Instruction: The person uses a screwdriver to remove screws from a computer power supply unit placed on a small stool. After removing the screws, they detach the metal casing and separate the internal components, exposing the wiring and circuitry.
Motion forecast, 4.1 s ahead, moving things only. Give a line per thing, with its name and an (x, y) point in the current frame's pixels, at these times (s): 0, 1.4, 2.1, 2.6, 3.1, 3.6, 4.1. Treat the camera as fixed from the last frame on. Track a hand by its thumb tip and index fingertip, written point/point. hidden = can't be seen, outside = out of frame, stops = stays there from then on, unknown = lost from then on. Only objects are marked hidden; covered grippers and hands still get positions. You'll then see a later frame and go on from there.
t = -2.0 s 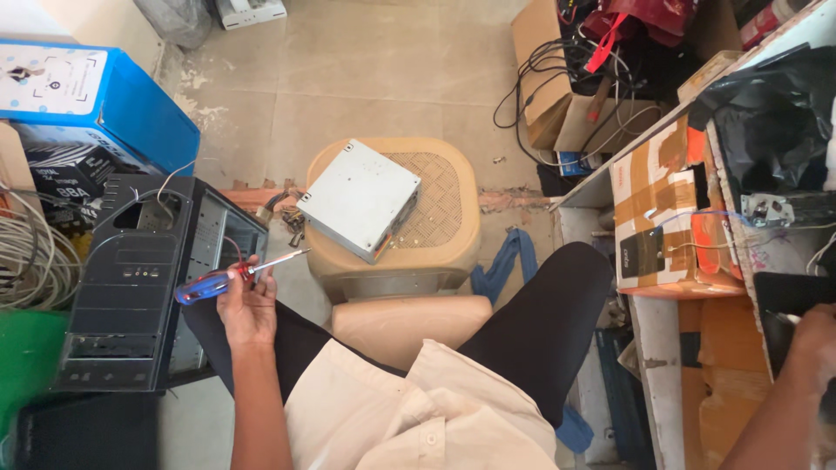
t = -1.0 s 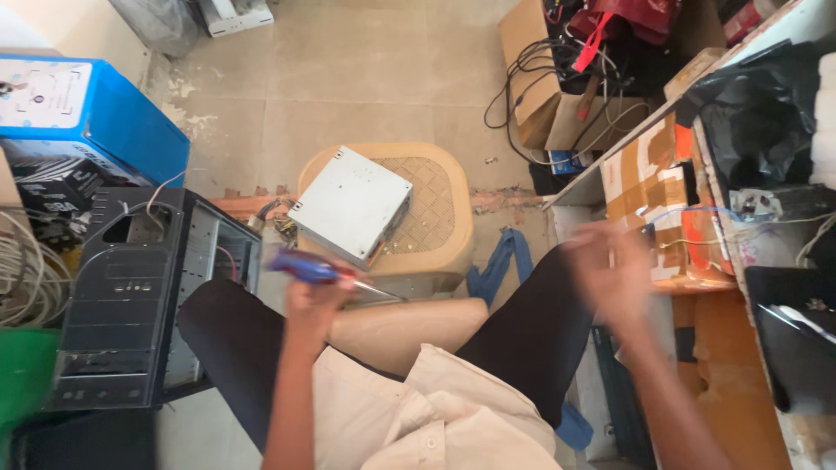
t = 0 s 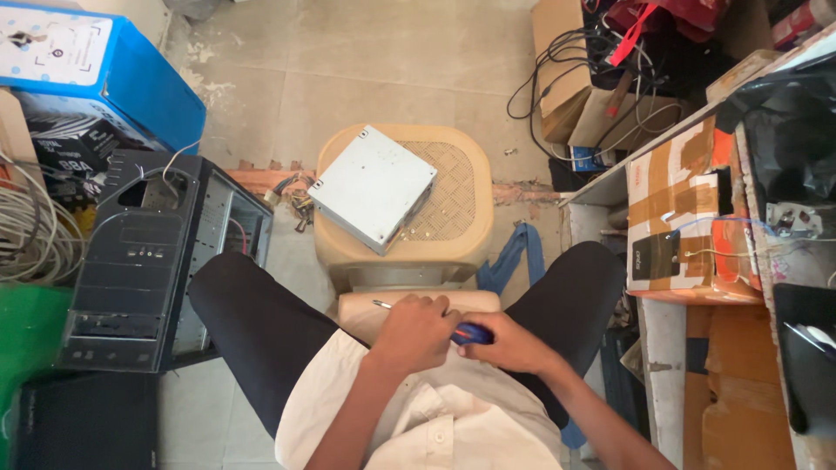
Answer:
red and blue screwdriver: (447, 328) (447, 258) (444, 244) (434, 233) (436, 244) (425, 259) (438, 257)
grey power supply unit with wires: (374, 187) (374, 187) (374, 187) (374, 187) (374, 187) (383, 172) (388, 175)
left hand: (443, 336)/(450, 322) (385, 236)/(356, 167) (385, 232)/(358, 167) (387, 231)/(358, 165) (385, 230)/(358, 169) (388, 235)/(363, 170) (374, 222)/(353, 154)
right hand: (463, 352)/(457, 339) (459, 296)/(465, 274) (462, 285)/(465, 254) (445, 278)/(453, 252) (449, 276)/(452, 267) (430, 287)/(437, 266) (435, 280)/(442, 263)

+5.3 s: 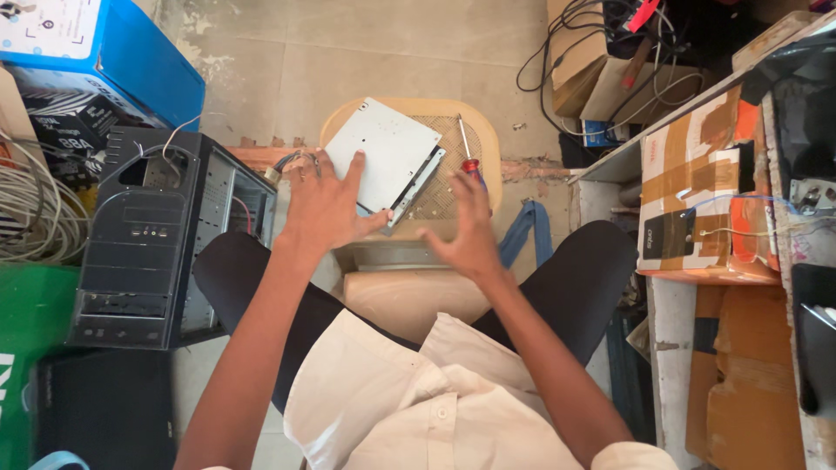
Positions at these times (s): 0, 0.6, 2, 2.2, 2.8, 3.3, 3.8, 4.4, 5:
grey power supply unit with wires: (384, 161) (385, 159) (385, 188) (383, 198) (364, 192) (368, 172) (380, 169) (385, 176) (387, 181)
left hand: (387, 217)/(357, 151) (361, 207)/(342, 147) (369, 247)/(352, 224) (382, 241)/(363, 213) (371, 247)/(353, 216) (377, 230)/(345, 198) (371, 240)/(350, 206) (354, 240)/(365, 242) (351, 237)/(353, 239)
right hand: (422, 231)/(458, 172) (381, 229)/(394, 212) (405, 216)/(420, 219) (412, 215)/(425, 221) (411, 243)/(415, 241) (415, 237)/(419, 229) (427, 238)/(421, 231) (413, 243)/(412, 238) (444, 242)/(435, 245)

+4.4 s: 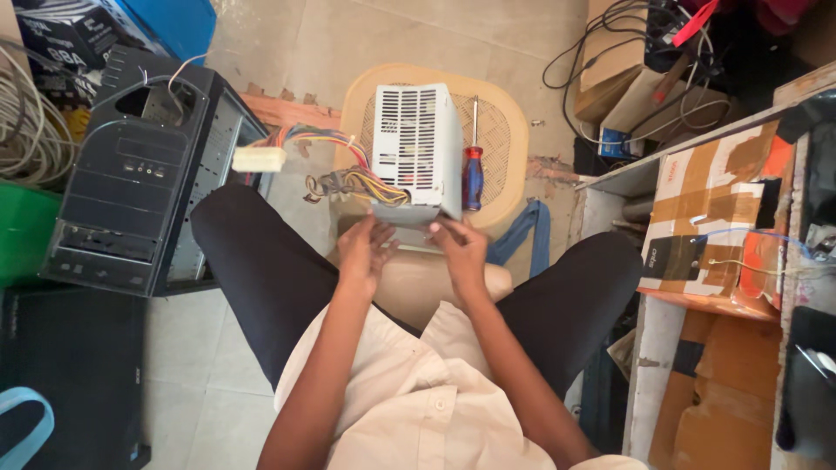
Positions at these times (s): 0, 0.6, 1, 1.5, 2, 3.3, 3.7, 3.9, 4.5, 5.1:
grey power supply unit with wires: (415, 153) (415, 158) (417, 157) (428, 158) (434, 142) (437, 146) (439, 152) (434, 151) (433, 171) (436, 173)
left hand: (369, 214)/(378, 218) (367, 210)/(368, 213) (378, 230)/(372, 198) (402, 234)/(386, 203) (387, 210)/(397, 202) (373, 175)/(378, 171) (390, 201)/(400, 201) (390, 204)/(396, 202) (387, 222)/(394, 223) (385, 220)/(392, 219)
right hand: (432, 227)/(431, 221) (462, 229)/(452, 231) (433, 247)/(425, 239) (441, 219)/(451, 218) (455, 191)/(467, 193) (435, 222)/(473, 209) (433, 220)/(470, 209) (430, 223)/(468, 215) (432, 246)/(463, 241) (434, 247)/(465, 237)

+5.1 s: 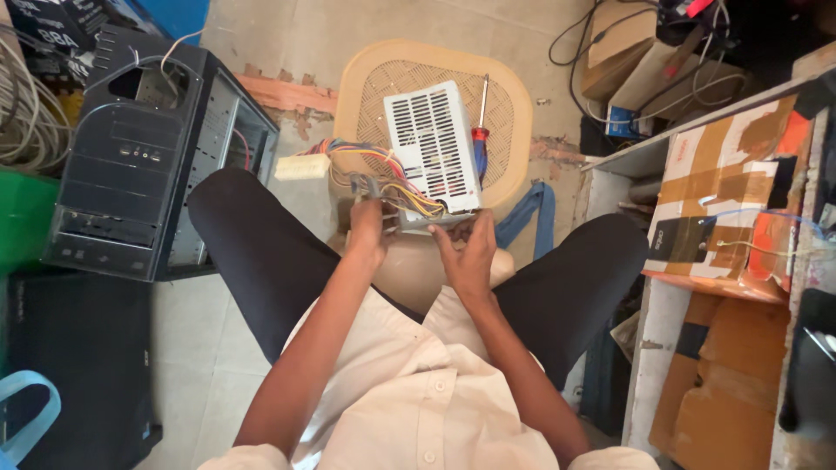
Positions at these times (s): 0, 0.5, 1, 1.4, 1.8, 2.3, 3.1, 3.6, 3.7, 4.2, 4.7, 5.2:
red and blue screwdriver: (481, 134) (481, 134) (481, 134) (481, 134) (481, 134) (481, 134) (469, 116) stops
grey power supply unit with wires: (432, 153) (432, 153) (429, 152) (430, 149) (429, 155) (427, 161) (426, 160) (423, 156) (422, 155) (418, 155) (425, 148) (420, 140)
left hand: (382, 201)/(389, 201) (392, 202)/(392, 207) (385, 203)/(382, 203) (374, 199)/(381, 200) (364, 181)/(372, 175) (382, 205)/(395, 197) (384, 208)/(391, 204) (366, 198)/(377, 196) (365, 196)/(375, 198) (368, 190)/(380, 193) (283, 170)/(346, 147) (388, 172)/(374, 147)
right hand: (430, 228)/(461, 218) (432, 227)/(462, 216) (431, 227)/(462, 218) (430, 228)/(461, 217) (429, 234)/(460, 218) (494, 202)/(498, 212) (463, 133)/(474, 110) (483, 217)/(484, 219) (443, 239)/(445, 228) (381, 234)/(451, 206) (393, 226)/(471, 200) (396, 226)/(465, 201)

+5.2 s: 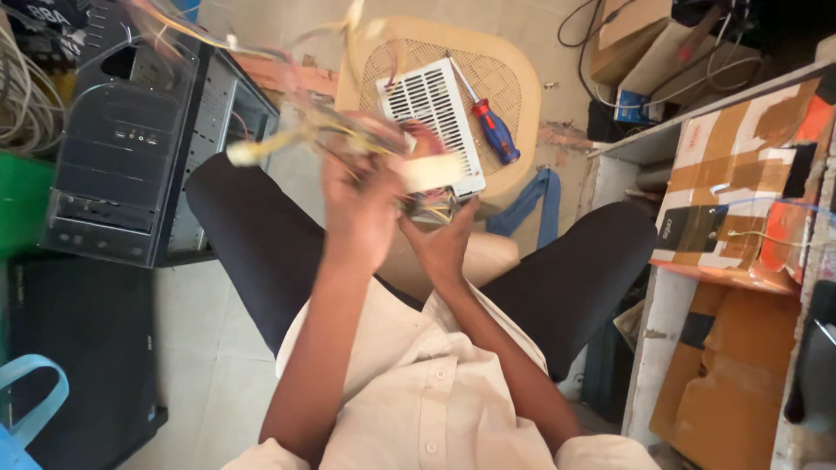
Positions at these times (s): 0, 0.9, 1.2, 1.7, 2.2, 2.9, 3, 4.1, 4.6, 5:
grey power supply unit with wires: (431, 128) (425, 106) (428, 101) (419, 109) (429, 104) (439, 128) (443, 136) (464, 152) (466, 151) (461, 146)
left hand: (401, 163)/(387, 136) (384, 172)/(378, 162) (436, 143)/(427, 141) (496, 247)/(507, 240) (386, 189)/(396, 176) (395, 194)/(397, 195) (396, 195)/(399, 193) (412, 192)/(416, 193) (400, 180)/(409, 196) (409, 191)/(419, 195)
right hand: (402, 215)/(474, 191) (396, 186)/(457, 163) (397, 189)/(467, 167) (392, 183)/(448, 160) (409, 186)/(456, 161) (429, 208)/(477, 187) (430, 210)/(478, 186) (473, 227)/(489, 213) (467, 227)/(488, 201) (461, 222)/(480, 211)

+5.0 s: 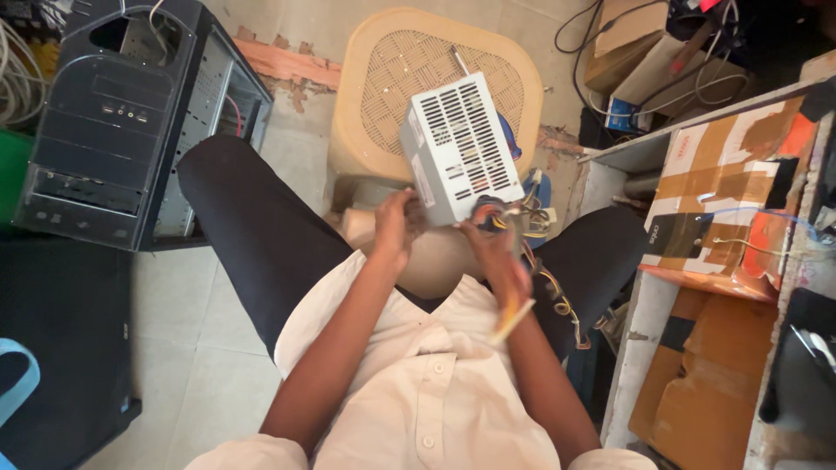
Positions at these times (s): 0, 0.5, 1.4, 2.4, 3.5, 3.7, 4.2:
grey power supply unit with wires: (461, 149) (439, 124) (427, 106) (419, 104) (451, 123) (457, 122) (465, 127)
left hand: (408, 191)/(417, 195) (408, 200)/(406, 188) (393, 178)/(379, 153) (445, 200)/(433, 194) (429, 179)/(367, 129) (430, 173)/(379, 130) (436, 177)/(373, 126)
right hand: (459, 224)/(477, 214) (432, 205)/(459, 188) (473, 195)/(512, 78) (451, 133)/(476, 44) (460, 91)/(513, 66) (467, 94)/(517, 72) (475, 96)/(528, 75)

